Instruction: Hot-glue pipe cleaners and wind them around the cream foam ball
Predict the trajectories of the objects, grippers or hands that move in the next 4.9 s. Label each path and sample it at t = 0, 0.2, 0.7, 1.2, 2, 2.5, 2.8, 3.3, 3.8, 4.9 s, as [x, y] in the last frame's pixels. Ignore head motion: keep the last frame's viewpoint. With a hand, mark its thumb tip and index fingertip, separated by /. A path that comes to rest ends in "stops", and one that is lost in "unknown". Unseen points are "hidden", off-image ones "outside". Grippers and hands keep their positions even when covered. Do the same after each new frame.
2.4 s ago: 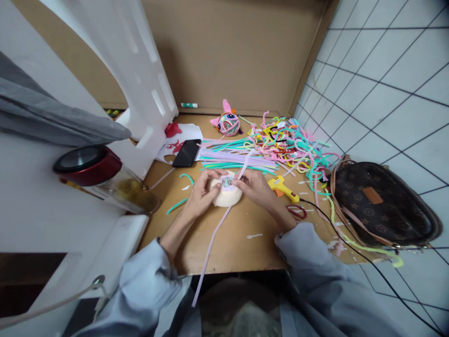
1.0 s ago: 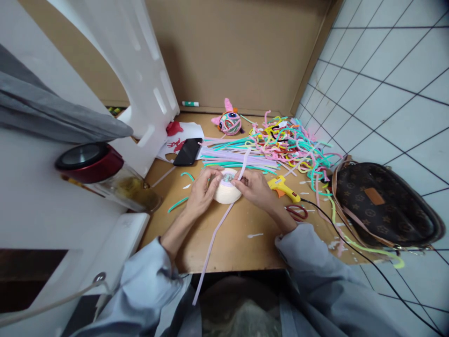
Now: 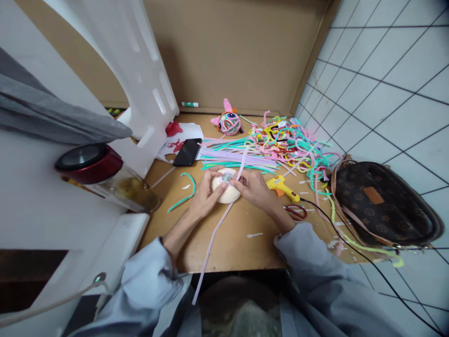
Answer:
lilac pipe cleaner: [240, 172] [240, 172] [243, 175] [242, 179] [239, 177] [238, 180] [232, 174] [212, 163] [218, 162] [212, 161]
yellow hot glue gun: [283, 187] [283, 187] [283, 187] [283, 187] [283, 187] [283, 187] [283, 187] [274, 184] [276, 166] [245, 165]
left hand: [226, 184]/[221, 177] [226, 183]/[221, 178] [224, 182]/[221, 176] [220, 180]/[221, 176] [220, 181]/[219, 180] [232, 194]/[220, 180] [230, 190]/[217, 178] [223, 185]/[212, 173] [224, 186]/[216, 172] [225, 187]/[216, 173]
right hand: [230, 182]/[231, 185] [231, 182]/[232, 186] [230, 182]/[235, 184] [229, 189]/[229, 182] [226, 182]/[227, 184] [224, 186]/[226, 188] [238, 180]/[236, 181] [270, 191]/[282, 187] [272, 176]/[280, 173] [251, 172]/[252, 164]

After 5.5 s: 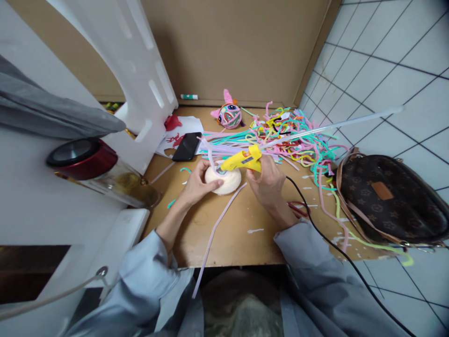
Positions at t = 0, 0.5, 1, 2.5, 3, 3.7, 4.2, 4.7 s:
lilac pipe cleaner: [210, 157] [211, 157] [211, 157] [215, 160] [213, 159] [211, 159] [217, 158] [238, 162]
yellow hot glue gun: [244, 160] [245, 160] [245, 160] [247, 159] [252, 160] [279, 180] [286, 183] [286, 183]
right hand: [253, 166]/[253, 159] [253, 167]/[252, 160] [255, 168]/[253, 162] [256, 167]/[254, 161] [259, 168]/[259, 160] [281, 187]/[288, 185] [215, 171]/[215, 165] [235, 164]/[238, 169]

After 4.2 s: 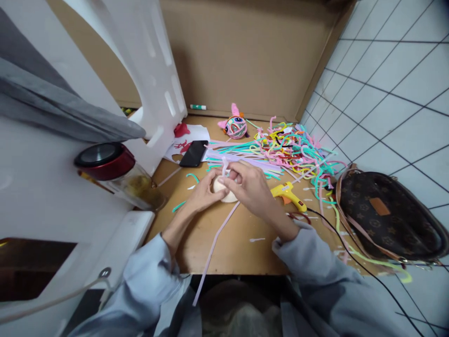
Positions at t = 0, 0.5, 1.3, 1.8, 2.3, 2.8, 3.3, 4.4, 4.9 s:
lilac pipe cleaner: [225, 168] [244, 172] [244, 174] [243, 174] [243, 175] [242, 176] [240, 175] [234, 175] [232, 176]
left hand: [227, 192]/[227, 176] [229, 192]/[226, 176] [228, 193]/[226, 177] [228, 192]/[226, 177] [228, 189]/[225, 177] [226, 182]/[224, 177] [228, 187]/[225, 178] [229, 194]/[225, 179] [229, 194]/[225, 179]
right hand: [223, 179]/[222, 174] [241, 173]/[243, 178] [240, 178]/[239, 180] [240, 180]/[239, 182] [240, 180]/[239, 184] [239, 182]/[240, 186] [238, 179]/[239, 183] [236, 181]/[236, 185] [236, 183]/[237, 187]

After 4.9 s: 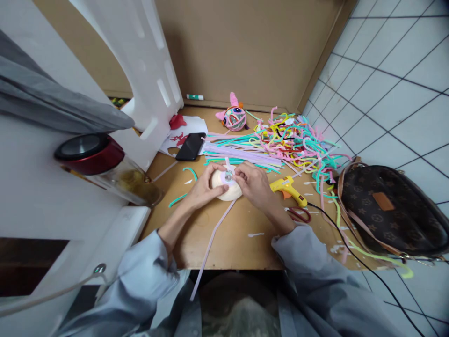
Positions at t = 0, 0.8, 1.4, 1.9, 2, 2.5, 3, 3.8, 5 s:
left hand: [227, 188]/[224, 173] [225, 182]/[223, 171] [224, 183]/[223, 173] [224, 182]/[224, 175] [224, 182]/[224, 175] [224, 182]/[222, 176] [224, 181]/[222, 176] [225, 181]/[223, 176] [224, 177]/[226, 173]

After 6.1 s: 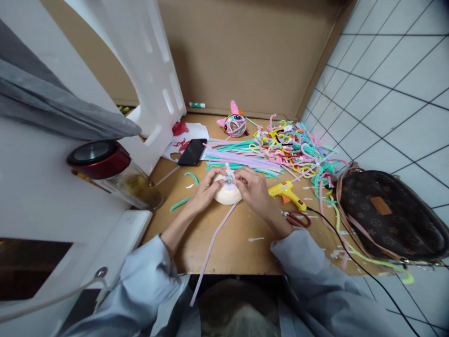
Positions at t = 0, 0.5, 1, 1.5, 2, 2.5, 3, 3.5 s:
lilac pipe cleaner: [229, 172] [229, 172] [229, 172] [235, 172] [235, 171] [237, 171] [242, 176] [241, 177]

